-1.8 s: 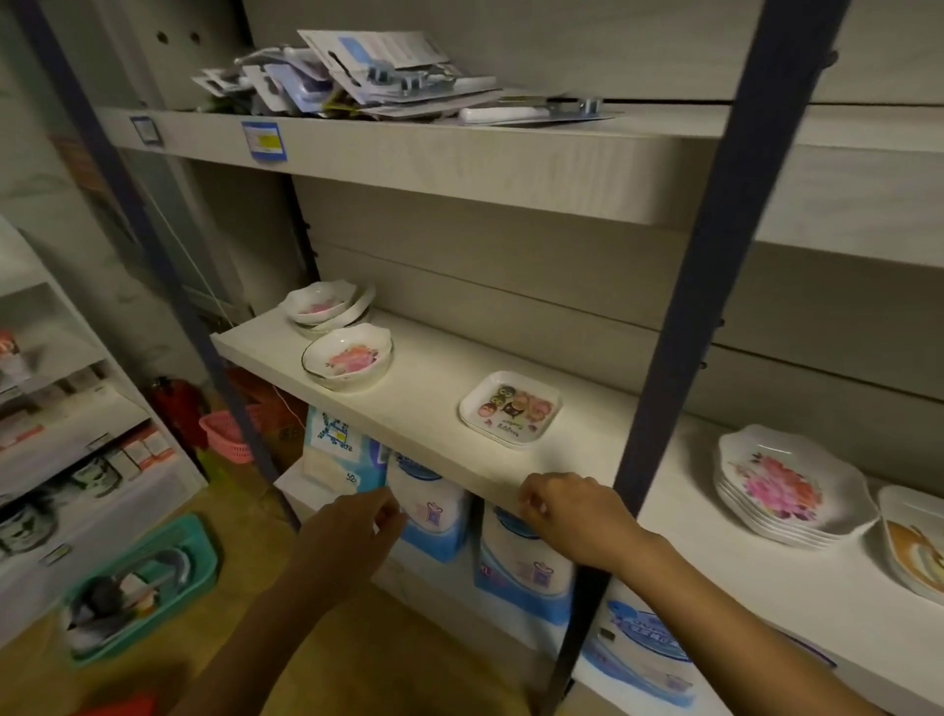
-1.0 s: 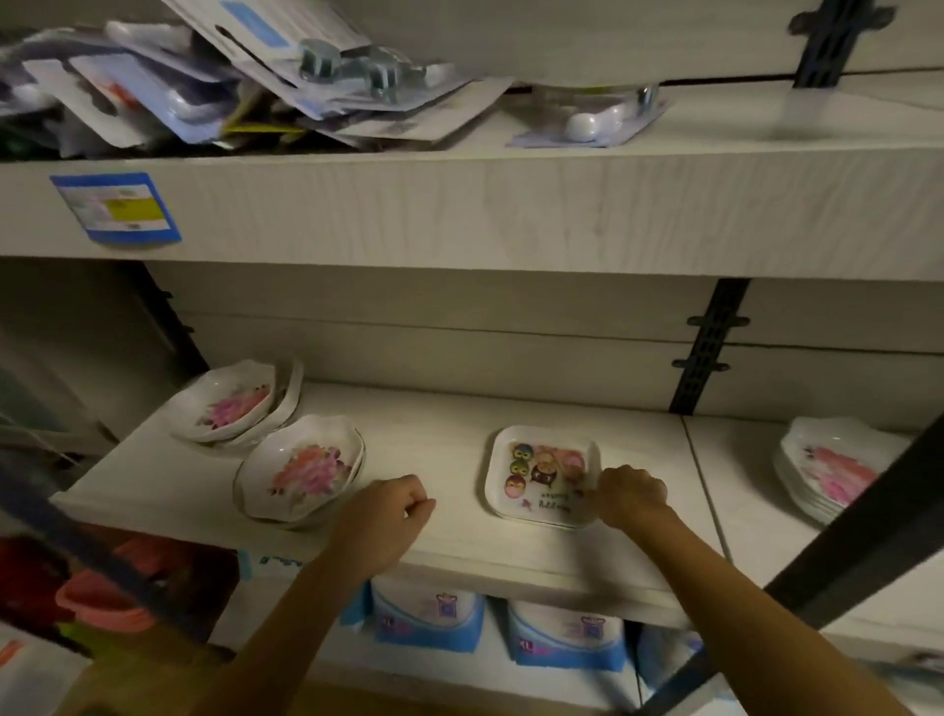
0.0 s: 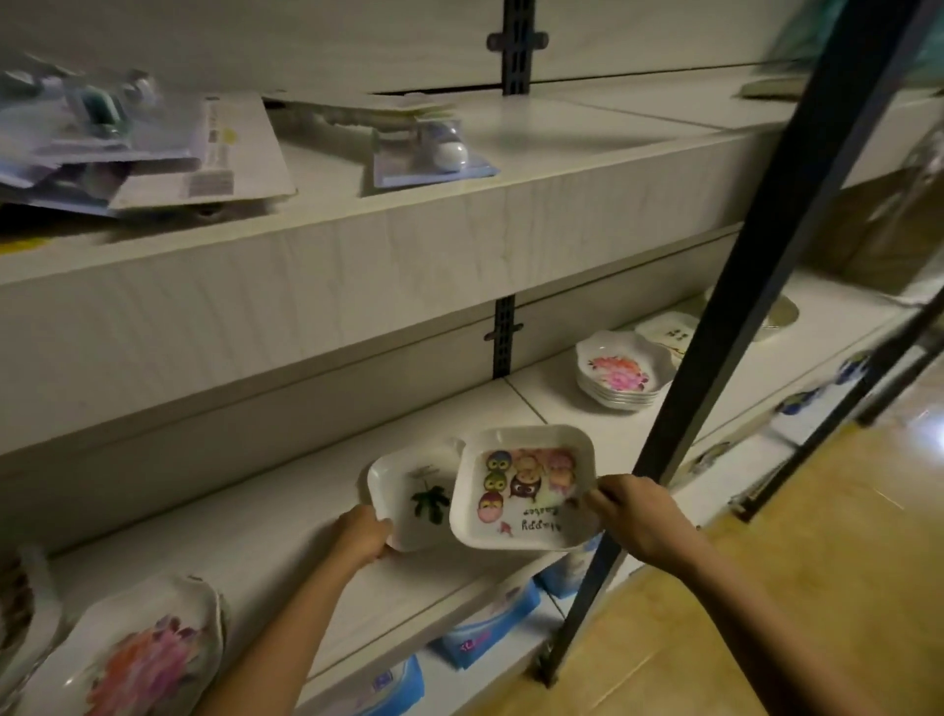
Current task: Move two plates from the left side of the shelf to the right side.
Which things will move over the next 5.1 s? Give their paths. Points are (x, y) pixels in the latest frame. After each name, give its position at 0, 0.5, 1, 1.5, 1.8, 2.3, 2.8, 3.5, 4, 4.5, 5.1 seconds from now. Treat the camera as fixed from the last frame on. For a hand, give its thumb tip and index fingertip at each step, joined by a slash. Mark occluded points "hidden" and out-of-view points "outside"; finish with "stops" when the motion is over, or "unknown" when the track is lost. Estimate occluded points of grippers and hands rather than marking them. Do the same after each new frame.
square owl plate: (525, 487) (583, 537) (784, 582) outside outside (901, 409) (746, 330) (690, 340) hidden hidden hidden
square green leaf plate: (420, 495) (418, 508) (576, 544) (792, 545) (838, 495) (761, 386) (699, 342) (716, 331) (697, 325) (677, 340) (674, 332)
left hand: (387, 523)/(391, 535) (362, 523)/(372, 535) (510, 543)/(520, 567) (733, 551)/(747, 577) (793, 499)/(787, 534) (733, 393)/(743, 417) (688, 352)/(691, 372) (706, 351)/(734, 363) (687, 333)/(708, 344) (676, 336)/(660, 351) (730, 386)/(709, 404)
right hand: (579, 482)/(583, 509) (656, 552)/(649, 593) (884, 624)/(871, 663) outside outside outside (782, 321)/(796, 340) (724, 318)/(720, 323) (801, 304)/(793, 317) (809, 298)/(797, 311) (766, 341)/(756, 352)

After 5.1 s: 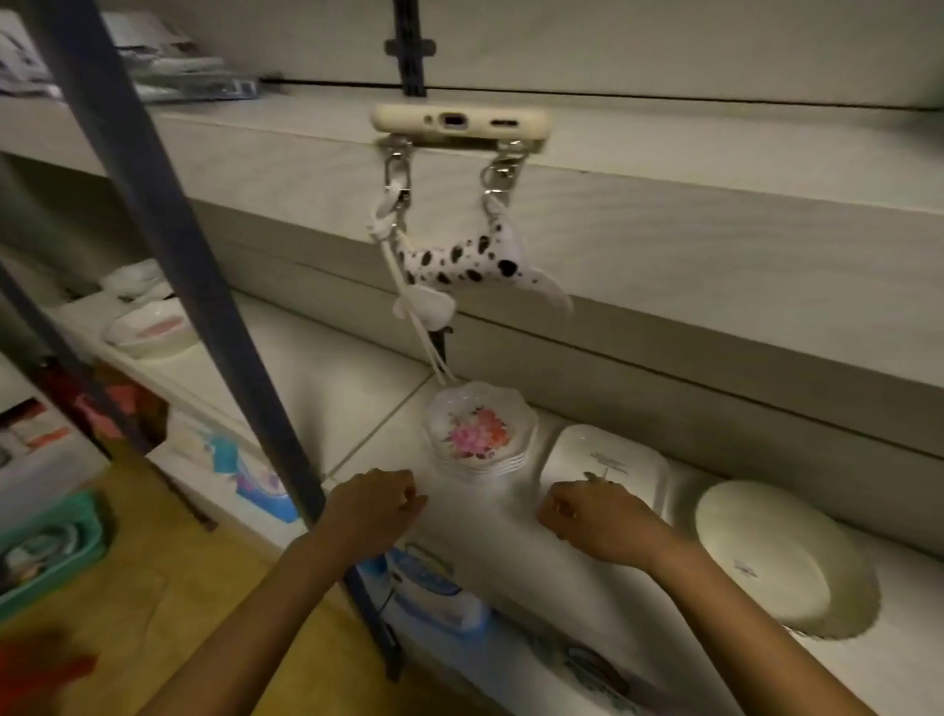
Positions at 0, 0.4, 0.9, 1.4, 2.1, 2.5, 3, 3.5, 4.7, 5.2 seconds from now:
scalloped floral plate: (149, 325) (149, 325) (149, 325) (149, 325) (149, 325) (141, 313) (120, 323) (111, 332) (13, 704) outside
round cream dish: hidden hidden hidden hidden hidden (94, 313) (118, 315) (108, 298) (122, 493) (274, 518)
left hand: (426, 485)/(412, 487) (219, 506)/(217, 507) outside/(5, 478) outside (56, 315)/(50, 324) (84, 310)/(58, 320) (107, 325)/(89, 328) (110, 298)/(80, 301) (114, 457)/(98, 481) (246, 484)/(221, 508)
right hand: (535, 503)/(546, 519) (343, 499)/(362, 509) (115, 459)/(148, 470) (96, 366)/(124, 372) (166, 316)/(186, 329) (172, 304)/(172, 320) (149, 335)/(124, 351) (134, 357)/(107, 367) outside outside

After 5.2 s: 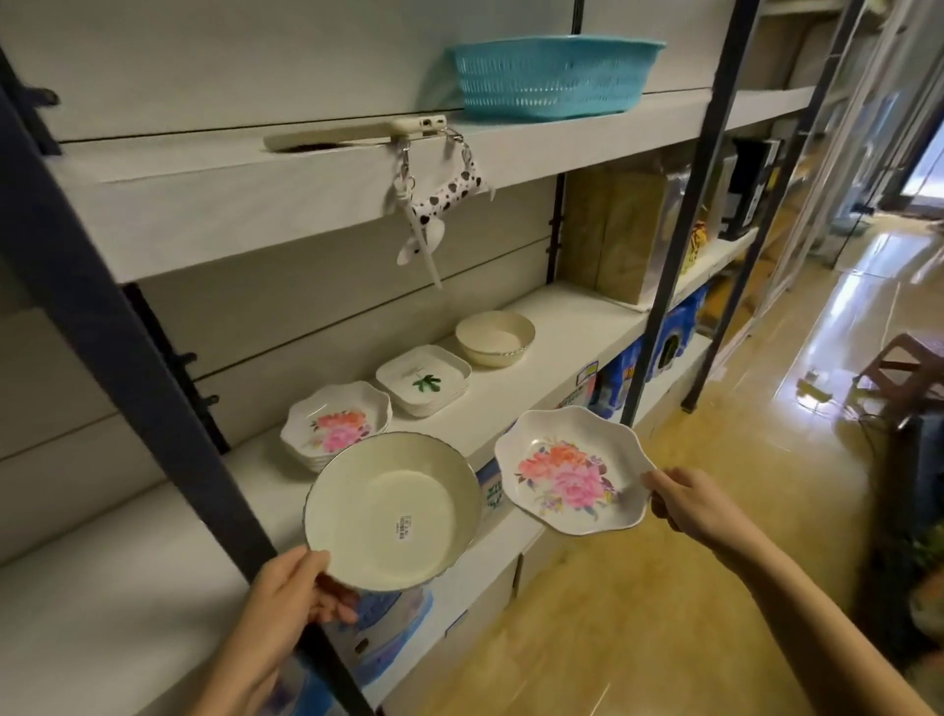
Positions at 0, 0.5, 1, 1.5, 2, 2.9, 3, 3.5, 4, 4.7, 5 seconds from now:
scalloped floral plate: (574, 471) (463, 372) (353, 387) (339, 416) stops
round cream dish: (392, 511) (365, 454) (330, 456) (342, 430) (450, 345) (493, 329) stops
left hand: (327, 555)/(345, 577) (324, 491)/(344, 500) (302, 506)/(325, 500) (321, 461)/(354, 463) (437, 360)/(455, 359) (489, 320)/(499, 332) (492, 331)/(503, 339) (441, 434)/(435, 464) (300, 687)/outside outside outside
right hand: (639, 472)/(645, 509) (508, 365)/(516, 387) (391, 365)/(411, 387) (412, 376)/(426, 389) (537, 320)/(529, 328) (563, 304)/(553, 313) (552, 310)/(544, 319) (489, 368)/(479, 379) (380, 532)/(347, 542) outside outside

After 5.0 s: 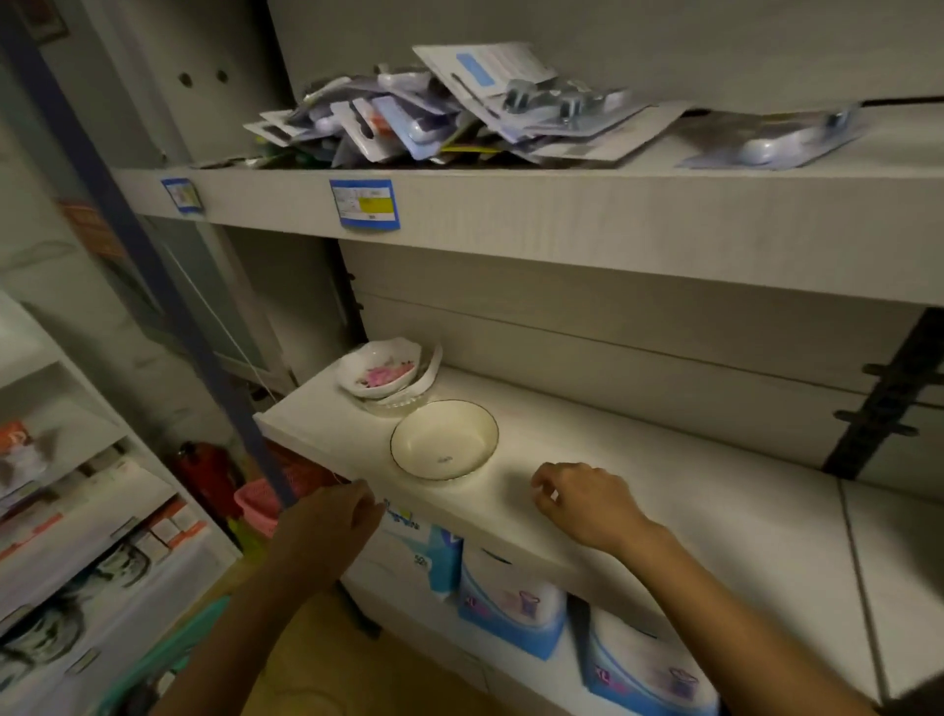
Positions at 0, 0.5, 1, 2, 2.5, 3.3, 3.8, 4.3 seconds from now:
round cream dish: (444, 440) (449, 444) (461, 451) (469, 478) (514, 503) outside hidden hidden
scalloped floral plate: (379, 368) (379, 368) (379, 368) (381, 366) (393, 367) (756, 703) outside outside
left hand: (384, 495)/(375, 508) (342, 427)/(330, 440) (316, 370)/(309, 394) (343, 384)/(330, 385) (346, 369)/(333, 382) (649, 632)/(616, 663) outside outside
right hand: (530, 482)/(528, 471) (473, 444)/(496, 456) (487, 470)/(499, 474) (498, 509)/(500, 516) (548, 546)/(553, 554) unknown

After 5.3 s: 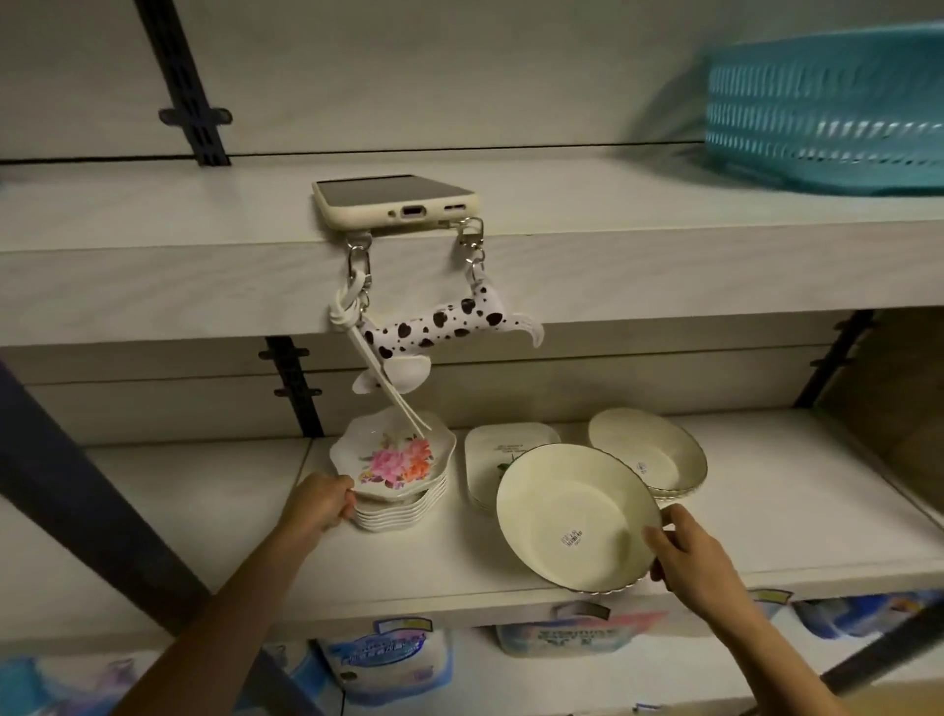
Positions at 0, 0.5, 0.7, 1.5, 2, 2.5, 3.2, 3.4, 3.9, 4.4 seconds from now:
round cream dish: (578, 518) (606, 494) (636, 467) (643, 448) (649, 442) stops
left hand: (348, 484)/(353, 508) (364, 445)/(352, 477) (416, 439)/(406, 460) (502, 462)/(476, 482) (471, 486)/(460, 498) (334, 591)/(321, 613) outside outside outside outside
right hand: (648, 527)/(646, 535) (675, 503)/(673, 508) (709, 478)/(703, 482) (705, 453)/(710, 451) (647, 453)/(632, 449) (473, 517)/(452, 510) outside outside outside outside

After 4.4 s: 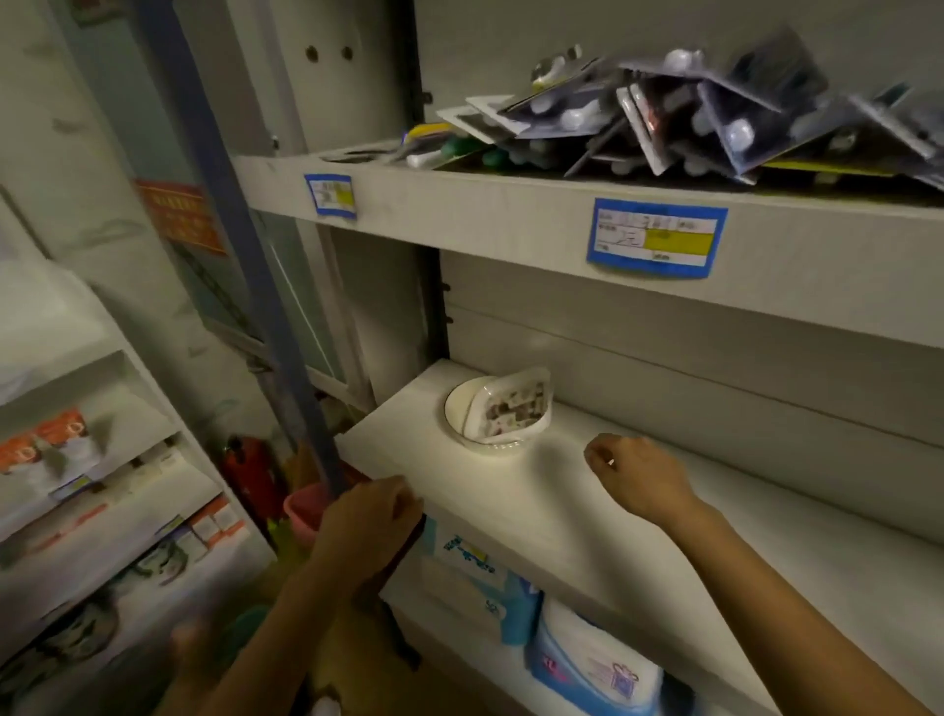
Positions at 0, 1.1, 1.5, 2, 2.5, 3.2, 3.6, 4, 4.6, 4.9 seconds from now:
square giraffe plate: (509, 404) (522, 383) (613, 414) (649, 457) (711, 507) outside hidden hidden hidden outside
square pink Best Friends plate: hidden (492, 418) (507, 408) (523, 403) (551, 416) outside outside outside hidden outside
left hand: (421, 487)/(417, 496) (444, 398)/(444, 408) (474, 409)/(470, 392) (492, 409)/(488, 411) (512, 385)/(512, 401) (898, 688)/(904, 702) outside outside outside outside
right hand: (589, 443)/(588, 453) (565, 379)/(563, 394) (656, 427)/(657, 461) (693, 478)/(690, 518) (762, 551)/(743, 601) unknown

